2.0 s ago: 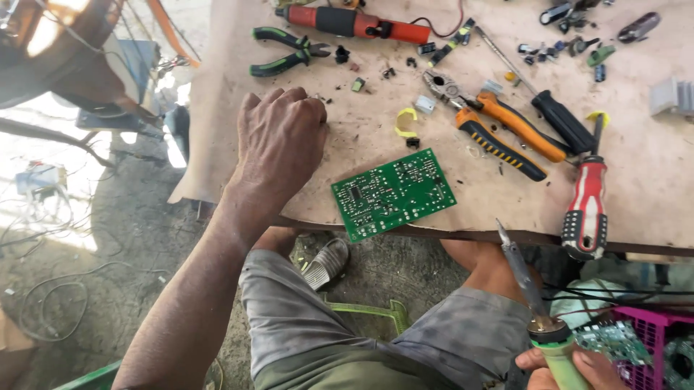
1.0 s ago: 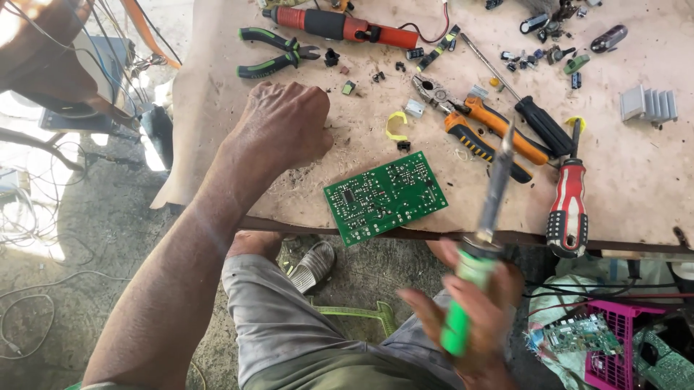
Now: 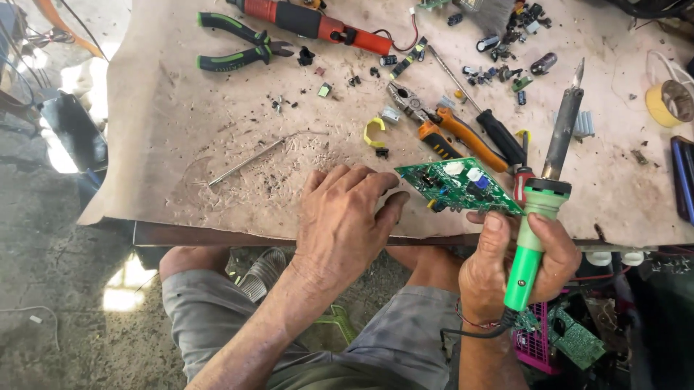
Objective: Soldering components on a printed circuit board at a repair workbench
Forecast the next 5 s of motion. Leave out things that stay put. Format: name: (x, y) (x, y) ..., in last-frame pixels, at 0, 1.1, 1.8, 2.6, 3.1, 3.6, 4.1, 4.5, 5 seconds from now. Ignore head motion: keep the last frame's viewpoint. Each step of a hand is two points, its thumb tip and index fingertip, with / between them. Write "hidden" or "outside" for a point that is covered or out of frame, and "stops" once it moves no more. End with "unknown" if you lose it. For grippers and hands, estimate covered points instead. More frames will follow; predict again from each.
green printed circuit board: (458, 186) (394, 216) (393, 218) stops
green-handled soldering iron: (544, 195) (456, 266) (459, 280) (465, 276) (462, 272) (451, 266) stops
left hand: (402, 196)/(392, 185) (379, 274)/(370, 213) (400, 283)/(373, 215) (378, 274)/(368, 216) (393, 267)/(369, 201) (270, 115)/(272, 145) (293, 131)/(292, 127) (294, 99)/(298, 132) (308, 104)/(326, 123)
right hand: (499, 221)/(533, 222) (439, 304)/(430, 273) (480, 321)/(475, 290) (493, 311)/(480, 283) (479, 303)/(469, 274) (470, 306)/(458, 267) stops

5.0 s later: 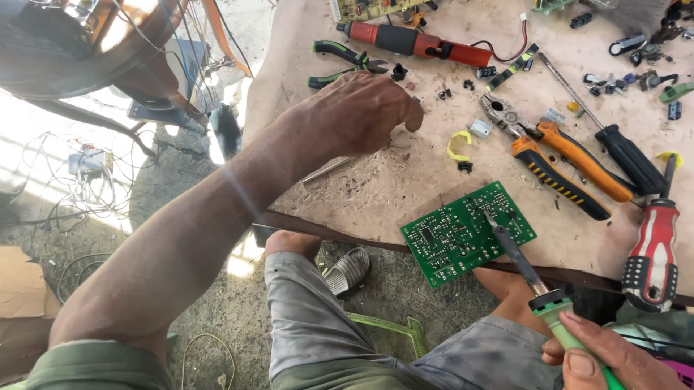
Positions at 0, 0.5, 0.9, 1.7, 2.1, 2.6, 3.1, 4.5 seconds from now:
green-handled soldering iron: (550, 304) (549, 306) (547, 310) (567, 321) (592, 312) (577, 313) (573, 320) (566, 320)
short piece of solder wire: hidden hidden (406, 140) (490, 201) (492, 202) (499, 203) hidden hidden
left hand: (397, 114)/(414, 132) (397, 124)/(412, 154) (402, 139)/(392, 149) (469, 209)/(461, 214) (468, 207)/(472, 209) (471, 205)/(485, 209) (424, 218)/(444, 211) (453, 199)/(451, 201)
right hand: (573, 358)/(561, 307) (573, 368)/(558, 317) (572, 362)/(571, 325) (597, 377)/(592, 340) (607, 375)/(609, 335) (602, 366)/(593, 335) (595, 380)/(592, 344) (593, 372)/(594, 339)

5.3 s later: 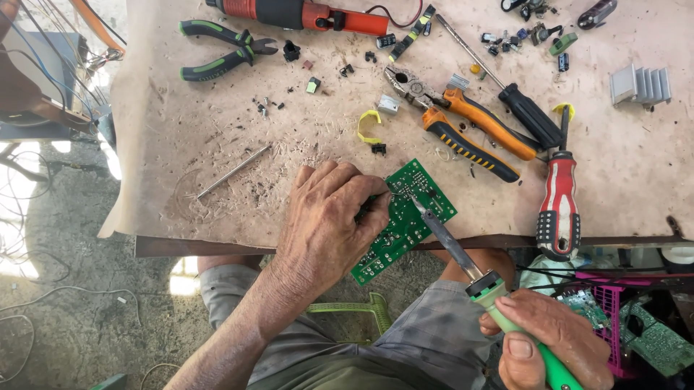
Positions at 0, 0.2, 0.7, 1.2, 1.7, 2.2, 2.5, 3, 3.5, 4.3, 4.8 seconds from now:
green-handled soldering iron: (485, 287) (483, 287) (481, 286) (481, 287) (479, 285) (479, 284) (479, 286) (481, 287) (479, 286) (475, 286) (519, 267)
left hand: (384, 196)/(382, 196) (388, 197)/(383, 194) (390, 198)/(387, 196) (389, 198)/(385, 194) (388, 197)/(384, 195) (390, 197)/(379, 202) (390, 197)/(379, 203) (390, 199)/(382, 200) (388, 199)/(381, 200) (336, 169)/(338, 165) (405, 281)/(358, 199)

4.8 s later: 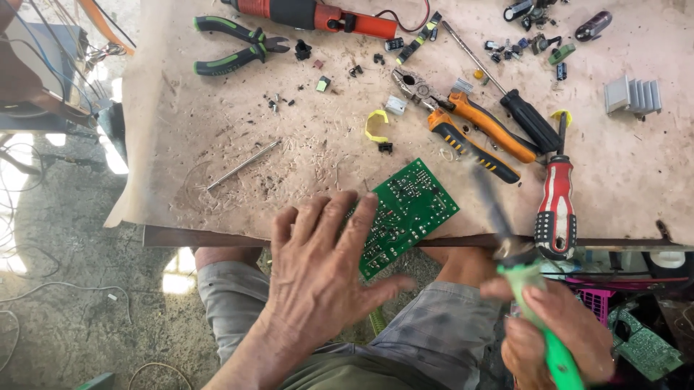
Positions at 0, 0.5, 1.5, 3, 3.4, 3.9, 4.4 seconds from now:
green printed circuit board: (401, 214) (391, 216) (392, 239) (321, 261) (298, 271) (308, 285) (307, 293)
green-handled soldering iron: (518, 263) (486, 199) (478, 265) (480, 332) (429, 345) (420, 345) (427, 365)
left hand: (410, 276)/(365, 195) (382, 243)/(355, 172) (411, 252)/(409, 253) (337, 260)/(367, 230) (331, 278)/(366, 242) (334, 282)/(363, 241) (323, 292)/(374, 259)
right hand: (512, 315)/(521, 288) (458, 240)/(481, 222) (454, 277)/(468, 281) (482, 343)/(454, 332) (429, 368)/(425, 363) (428, 374)/(423, 359) outside/(429, 380)

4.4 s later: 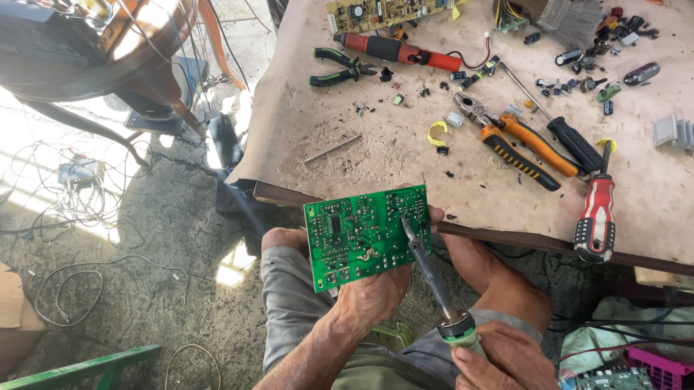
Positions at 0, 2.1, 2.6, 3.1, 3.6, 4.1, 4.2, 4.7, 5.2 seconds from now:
green printed circuit board: (368, 236) (441, 152) stops
green-handled soldering iron: (457, 327) (683, 346) outside (693, 169) hidden hidden hidden hidden hidden
left hand: (384, 224)/(424, 214) (391, 202)/(373, 210) unknown
right hand: (455, 371)/(457, 342) (663, 381)/(641, 349) (671, 186)/(687, 160) outside (414, 302)/(418, 271) (394, 307)/(395, 282) (398, 308)/(399, 283) (397, 307)/(396, 281) (406, 305)/(403, 285)

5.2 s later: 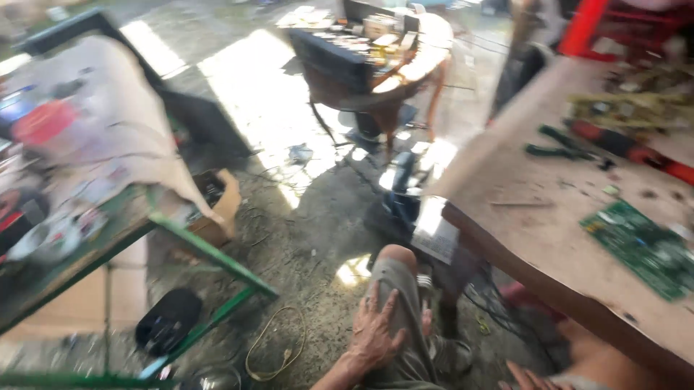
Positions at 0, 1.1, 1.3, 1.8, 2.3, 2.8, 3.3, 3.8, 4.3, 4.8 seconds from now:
green printed circuit board: (642, 249) (642, 249) (642, 249) (642, 249) (642, 249) (637, 237) (610, 238) (616, 232) (626, 224) (619, 216)
thin metal rod: (523, 204) (523, 204) (523, 204) (538, 186) (585, 185) (581, 185) stops
left hand: (406, 333)/(396, 289) (465, 260)/(473, 242) (518, 203)/(520, 193) (516, 185)/(522, 195) (574, 205)/(603, 175) (586, 248)/(645, 197) (563, 257)/(612, 198) (568, 242)/(602, 191) (584, 221)/(599, 218) (575, 200)/(587, 201)
right hand: (507, 388)/(513, 365) (553, 373)/(588, 349) (549, 371)/(577, 346) (556, 371)/(578, 362) (562, 368)/(579, 360) (561, 373)/(577, 360) (562, 374)/(579, 362) (566, 379)/(584, 366) stops

